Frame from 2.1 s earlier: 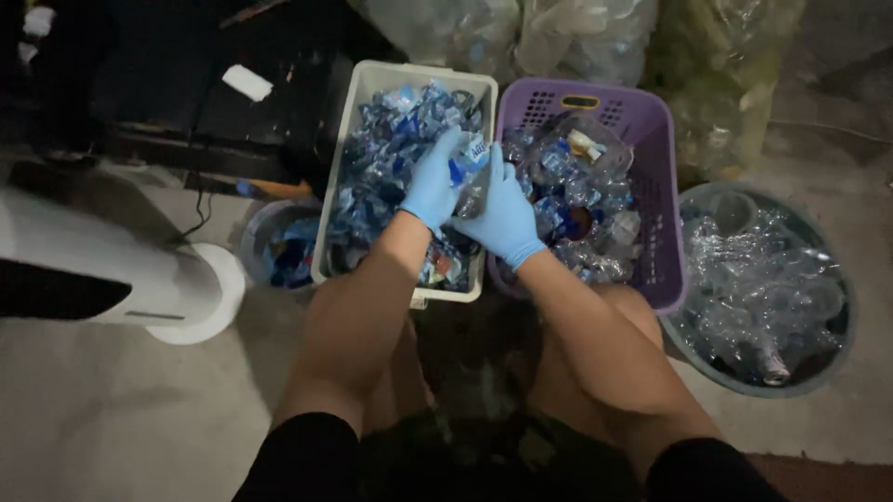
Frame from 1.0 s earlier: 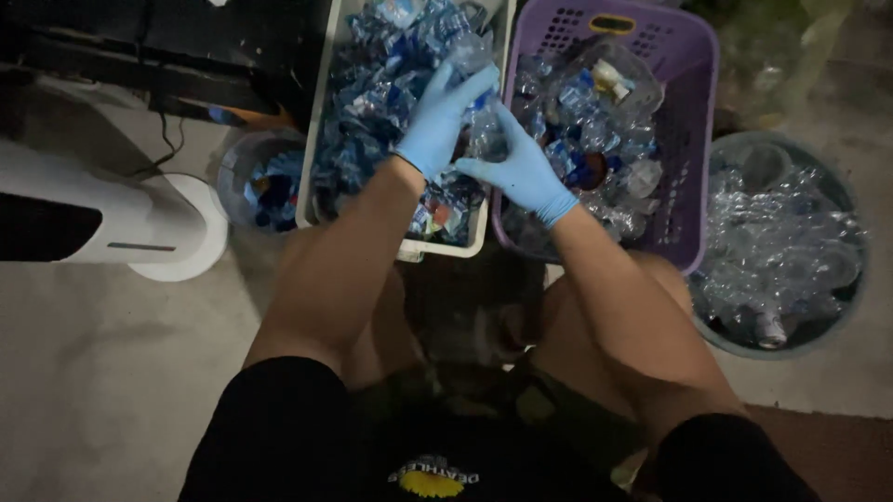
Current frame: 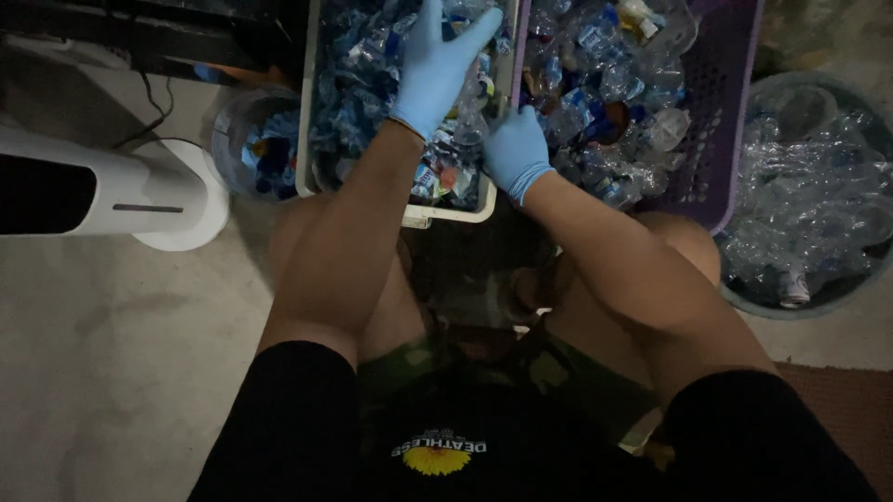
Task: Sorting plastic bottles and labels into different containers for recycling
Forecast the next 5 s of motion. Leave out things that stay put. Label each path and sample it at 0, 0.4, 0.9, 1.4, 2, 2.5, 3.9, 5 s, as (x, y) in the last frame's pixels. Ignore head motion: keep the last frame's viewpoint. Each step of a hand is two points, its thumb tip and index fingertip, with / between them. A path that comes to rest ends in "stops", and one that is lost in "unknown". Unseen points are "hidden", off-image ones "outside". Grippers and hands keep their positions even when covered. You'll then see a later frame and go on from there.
clear plastic bottle: (465, 70) (463, 70) (447, 40) (459, 32) (455, 38) (455, 32) (433, 13) (485, 56)
blue bottle label: hidden hidden hidden outside outside outside outside (486, 53)
dark-handled scissors: (500, 123) (504, 129) (534, 84) (537, 104) (508, 112) (507, 111) (548, 88) hidden
left hand: (492, 18)/outside (491, 3)/outside outside outside outside outside outside (493, 8)/outside
right hand: (500, 147)/(500, 147) (524, 147)/(510, 106) (560, 115)/(530, 80) (552, 146)/(505, 126) (498, 133)/(511, 168) (497, 135)/(481, 135) (549, 109)/(546, 82) (541, 46)/(546, 2)

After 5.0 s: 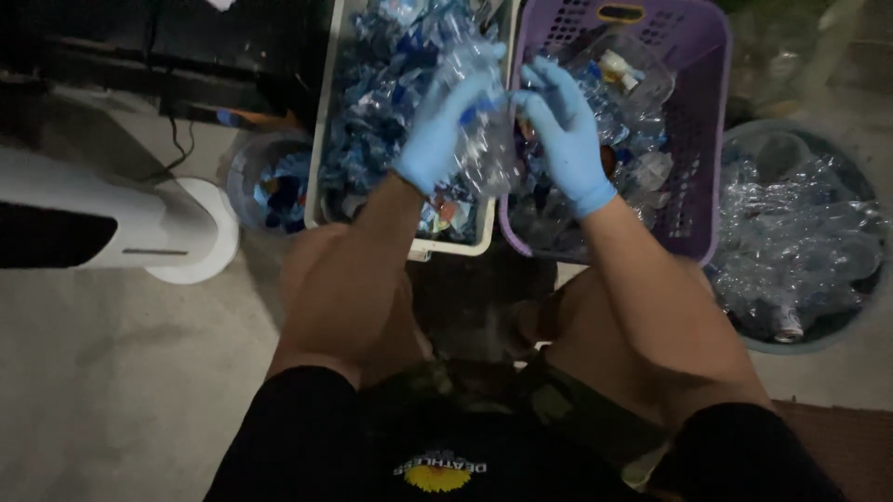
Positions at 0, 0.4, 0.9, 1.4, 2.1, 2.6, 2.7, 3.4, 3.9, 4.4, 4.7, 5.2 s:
clear plastic bottle: (479, 109) (534, 111) (543, 111) (533, 113) (537, 90) (523, 87) (527, 85) (547, 114) (546, 110) (528, 100) (527, 106) (514, 118)
blue bottle label: (480, 106) (534, 95) (551, 83) (529, 88) (508, 106) (505, 110) (503, 101) (526, 96) (521, 95) (488, 94) (438, 69) (411, 46)
left hand: (485, 70)/(494, 52) (540, 108)/(496, 40) (529, 104)/(529, 99) (485, 81)/(492, 89) (505, 97)/(515, 95) (519, 104)/(510, 102) (514, 104)/(506, 101) (536, 106)/(526, 87) (520, 102)/(524, 82) (504, 93)/(498, 80) (451, 75)/(459, 72) (424, 57)/(412, 44)
right hand: (527, 101)/(531, 65) (541, 97)/(547, 89) (548, 95)/(560, 89) (550, 91)/(562, 61) (523, 108)/(546, 61) (519, 117)/(532, 69) (521, 104)/(532, 68) (545, 91)/(540, 78) (548, 95)/(554, 82) (511, 120)/(522, 84) (510, 141)/(520, 85) (504, 147)/(497, 116)

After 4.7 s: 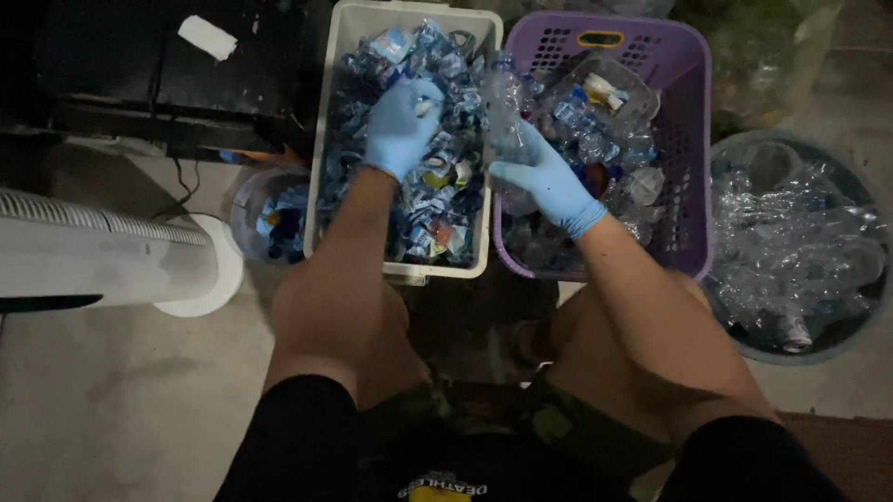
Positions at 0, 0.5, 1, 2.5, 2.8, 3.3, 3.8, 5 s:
clear plastic bottle: (508, 132) (496, 145) (496, 128) (466, 149) (463, 150) (473, 170) (457, 170) (767, 94)
blue bottle label: (423, 102) (398, 81) hidden hidden hidden hidden hidden hidden
left hand: (436, 106)/(444, 104) (411, 91)/(400, 79) (428, 76)/(420, 44) (493, 127)/(462, 116) (475, 114)/(443, 103) (463, 109)/(486, 105) (458, 137)/(454, 139) (554, 256)/(563, 223)
right hand: (494, 167)/(501, 113) (488, 173)/(481, 143) (485, 172)/(480, 145) (460, 194)/(464, 183) (451, 198)/(459, 182) (454, 219)/(454, 214) (468, 201)/(470, 182) (733, 132)/(729, 142)

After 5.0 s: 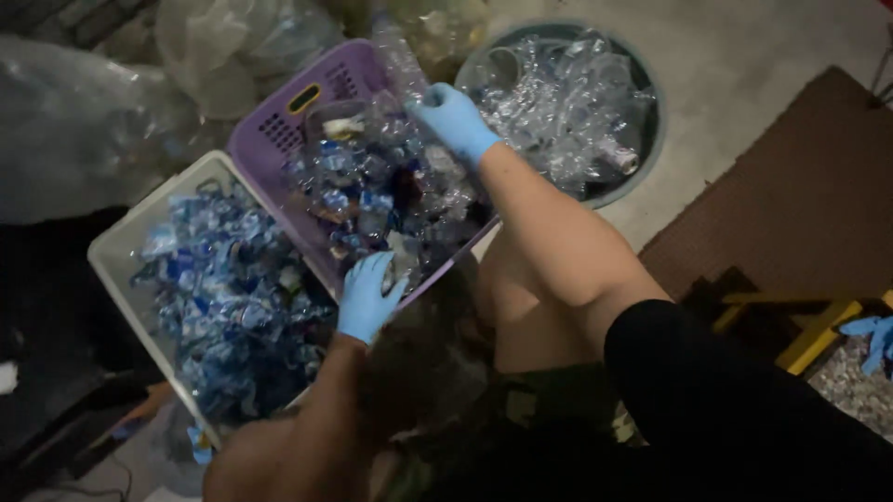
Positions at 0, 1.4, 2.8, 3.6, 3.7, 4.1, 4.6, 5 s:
clear plastic bottle with blue label: hidden hidden (387, 205) (303, 238) (295, 251) (292, 273) (286, 257) (281, 286)
blue bottle cap: hidden hidden hidden (268, 207) (260, 234) (248, 268) (144, 332) (148, 407)
left hand: (405, 280)/(390, 252) (389, 264)/(391, 272) (393, 267)/(388, 271) (271, 247)/(277, 243) (227, 250)/(225, 244) (268, 271)/(230, 252) (164, 328)/(150, 317) (165, 403)/(151, 396)
right hand: (407, 107)/(420, 110) (477, 79)/(486, 71) (406, 224)/(403, 221) (325, 233)/(320, 230) (324, 247)/(319, 244) (307, 262)/(303, 257) (300, 245)/(305, 245) (288, 269)/(291, 268)

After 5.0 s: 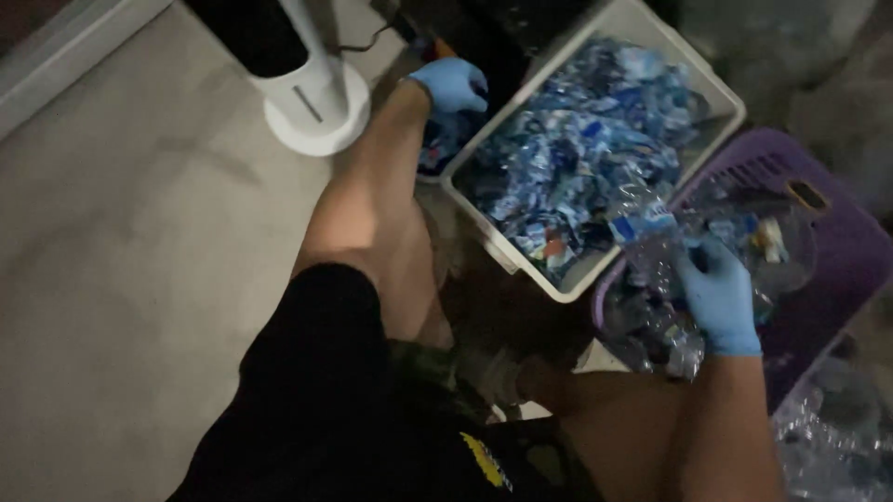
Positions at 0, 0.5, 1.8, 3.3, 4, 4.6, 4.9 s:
dark-handled scissors: hidden hidden hidden (613, 242) (644, 281) (696, 261) (714, 268)
clear plastic bottle with blue label: (647, 237) (638, 235) (724, 262) (641, 161) (637, 179) (652, 200) (664, 177)
left hand: (485, 108)/(486, 88) (441, 108)/(428, 113) (750, 214)/(768, 214) (666, 155)/(678, 130) (677, 154)/(676, 131) (690, 175)/(697, 134) (703, 138)/(702, 105)
right hand: (676, 250)/(670, 248) (667, 252)/(666, 245) (689, 295)/(681, 270) (592, 263)/(590, 260) (651, 310)/(655, 308) (677, 279)/(700, 247) (711, 287)/(688, 284)

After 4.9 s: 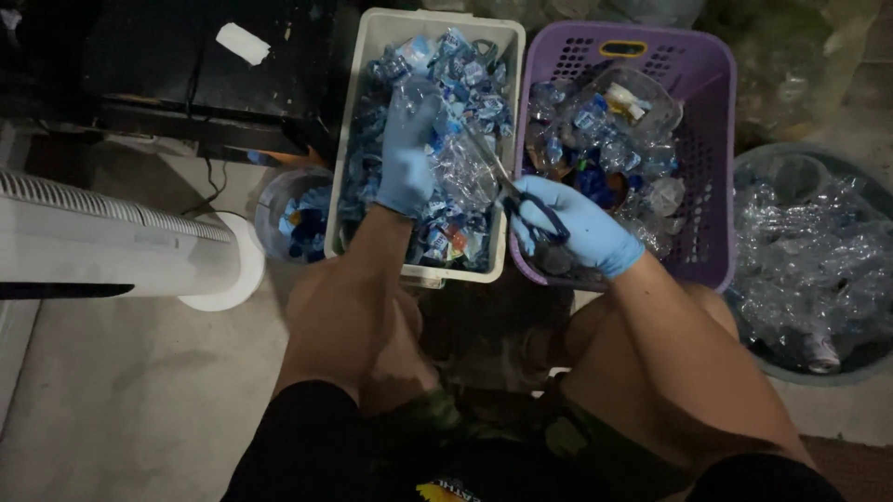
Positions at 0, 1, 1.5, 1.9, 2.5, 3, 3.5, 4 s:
clear plastic bottle with blue label: (445, 142) (441, 147) (434, 141) (404, 130) (420, 153) (479, 167) (527, 152) (532, 156)
left hand: (438, 98)/(426, 71) (435, 106)/(417, 75) (429, 98)/(413, 73) (394, 91)/(374, 70) (413, 103)/(392, 72) (469, 131)/(472, 103) (523, 173)/(508, 131) (515, 158)/(511, 152)
right hand: (516, 209)/(507, 215) (499, 220)/(507, 240) (502, 222)/(499, 224) (529, 200)/(517, 181) (515, 219)/(502, 212) (515, 155)/(507, 130) (533, 142)/(529, 142) (534, 145)/(531, 142)

